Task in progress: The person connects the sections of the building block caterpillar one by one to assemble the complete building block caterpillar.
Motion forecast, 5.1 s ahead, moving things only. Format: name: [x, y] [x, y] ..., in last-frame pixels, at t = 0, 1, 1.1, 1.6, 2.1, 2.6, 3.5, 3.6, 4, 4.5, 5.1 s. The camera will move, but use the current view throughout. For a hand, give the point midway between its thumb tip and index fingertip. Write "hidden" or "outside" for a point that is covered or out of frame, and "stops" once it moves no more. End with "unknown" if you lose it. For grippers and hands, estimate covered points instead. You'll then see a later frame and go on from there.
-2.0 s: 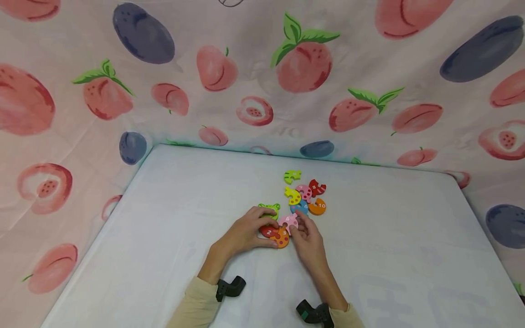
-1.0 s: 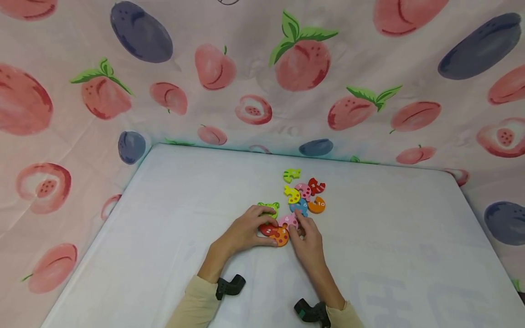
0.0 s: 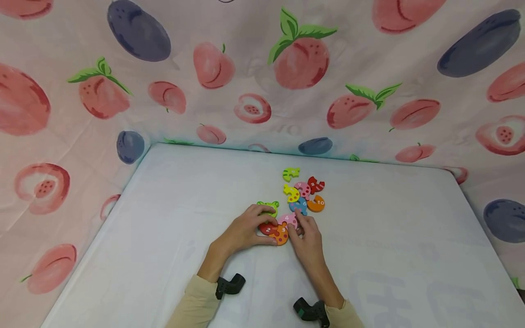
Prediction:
partly assembled caterpillar (green head, red and orange sections): [270, 228] [270, 228] [270, 228] [270, 228] [271, 229] [272, 230] [272, 230] [272, 230] [272, 230] [266, 223] [259, 217]
pink spotted caterpillar section: [287, 220] [288, 221] [288, 221] [287, 222] [289, 224] [290, 225] [289, 226] [290, 226] [290, 225] [282, 218] [272, 211]

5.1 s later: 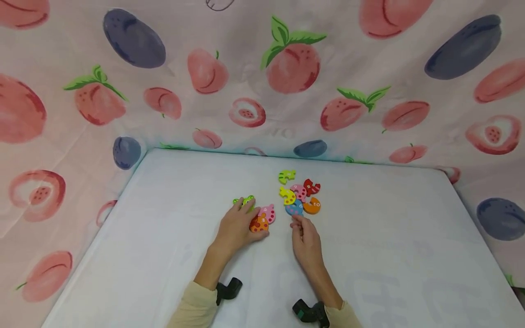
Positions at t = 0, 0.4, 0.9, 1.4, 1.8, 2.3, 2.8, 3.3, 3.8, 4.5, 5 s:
pink spotted caterpillar section: [268, 213] [268, 213] [267, 212] [266, 213] [267, 212] [267, 213] [266, 213] [266, 214] [266, 214] [276, 226] [276, 227]
left hand: [267, 220] [268, 220] [268, 222] [268, 223] [269, 222] [269, 221] [268, 222] [269, 222] [269, 222] [273, 229] [270, 225]
right hand: [294, 219] [294, 221] [293, 221] [292, 221] [288, 217] [285, 176] [281, 175] [282, 179] [285, 175] stops

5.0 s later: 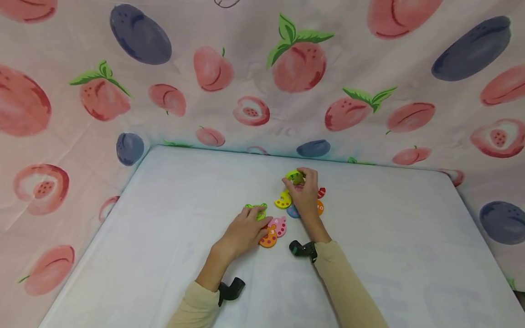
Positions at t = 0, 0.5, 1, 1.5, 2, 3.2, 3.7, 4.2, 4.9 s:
lime green striped caterpillar section: [294, 177] [291, 178] [292, 177] [283, 208] [292, 219] stops
right hand: [292, 175] [292, 177] [291, 174] [286, 206] [294, 217] stops

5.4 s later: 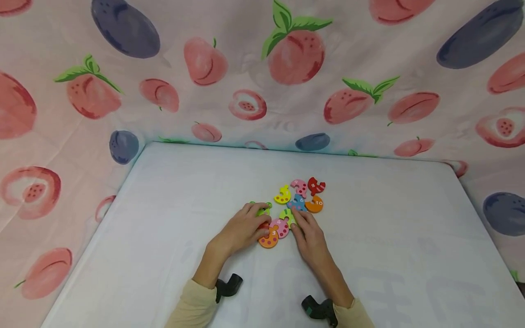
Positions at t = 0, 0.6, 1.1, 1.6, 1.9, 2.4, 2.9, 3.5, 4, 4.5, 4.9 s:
partly assembled caterpillar (green head, red and orange sections): [265, 226] [265, 226] [265, 226] [268, 238] stops

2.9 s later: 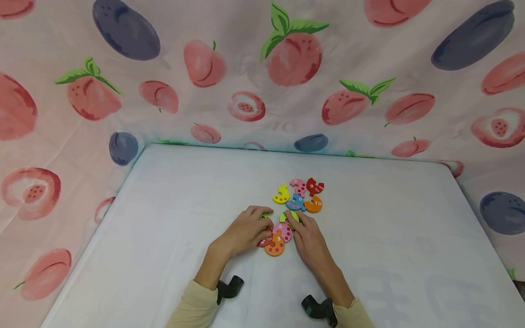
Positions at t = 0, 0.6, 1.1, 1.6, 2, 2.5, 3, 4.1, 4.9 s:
partly assembled caterpillar (green head, red and orange sections): [267, 239] [267, 239] [267, 238] [267, 239] [267, 238] [268, 239] [267, 235] [259, 232] [259, 232]
left hand: [274, 232] [274, 232] [274, 232] [274, 233] [274, 233] [276, 230] [286, 232] [282, 235] unknown
right hand: [290, 220] [287, 225] [288, 224] [292, 220] [293, 220] [294, 220] [301, 217] stops

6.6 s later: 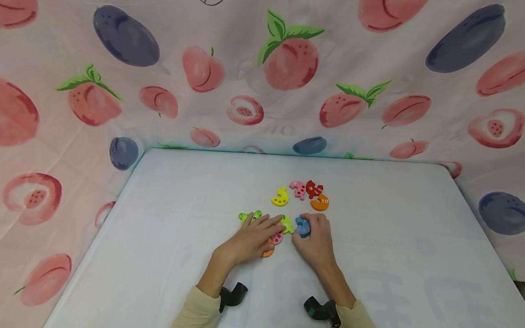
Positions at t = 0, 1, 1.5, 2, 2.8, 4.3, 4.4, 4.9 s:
blue caterpillar section: [303, 227] [297, 233] [297, 232] [296, 232] [295, 232] [295, 232] [295, 232] [292, 228]
right hand: [299, 224] [293, 230] [291, 230] [290, 229] [290, 229] [289, 229] [290, 228] [299, 222]

